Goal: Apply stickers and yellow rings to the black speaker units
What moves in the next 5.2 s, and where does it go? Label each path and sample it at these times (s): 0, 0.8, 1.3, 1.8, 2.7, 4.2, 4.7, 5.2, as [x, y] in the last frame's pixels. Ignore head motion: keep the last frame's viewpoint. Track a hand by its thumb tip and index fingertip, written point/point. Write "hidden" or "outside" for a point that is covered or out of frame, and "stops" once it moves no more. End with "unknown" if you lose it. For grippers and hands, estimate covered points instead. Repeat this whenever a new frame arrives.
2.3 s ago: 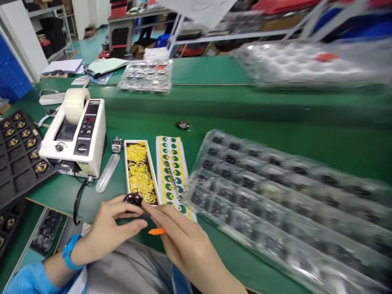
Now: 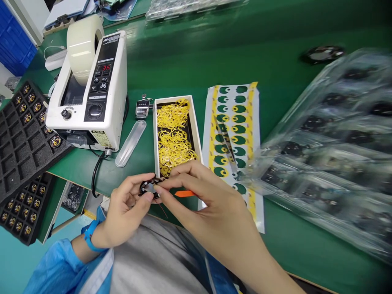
black round speaker unit: [151, 189] [145, 187] [149, 196] [152, 200] [144, 205] hidden [163, 190] [166, 196]
orange stick tool: [187, 194] [189, 225] [190, 224] [198, 228] [194, 233] hidden [206, 199] [206, 206]
left hand: [155, 193]/[155, 176] [151, 187]/[149, 191] [161, 196]/[161, 183] [154, 199]/[164, 184] [154, 207]/[148, 201] [89, 142]/[88, 153] [160, 205]/[151, 217] [157, 195]/[148, 209]
right hand: [165, 183]/[160, 192] [160, 198]/[154, 197] [160, 193]/[150, 195] [163, 193]/[157, 197] [156, 204]/[162, 220] unknown

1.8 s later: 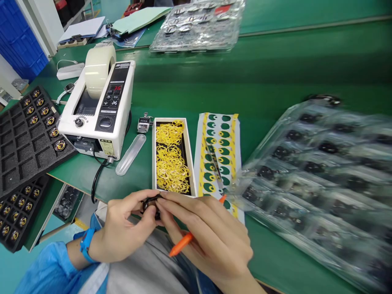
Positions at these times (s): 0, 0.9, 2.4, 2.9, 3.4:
black round speaker unit: [152, 207] [143, 211] hidden [161, 198] [164, 204]
orange stick tool: [192, 234] [188, 239] hidden [200, 209] [200, 215]
left hand: [153, 206]/[163, 193] [152, 213]/[147, 208] [99, 148]/[96, 157] [160, 211]/[151, 222] [157, 202]/[147, 215]
right hand: [162, 201]/[157, 204] [155, 210]/[159, 227] unknown

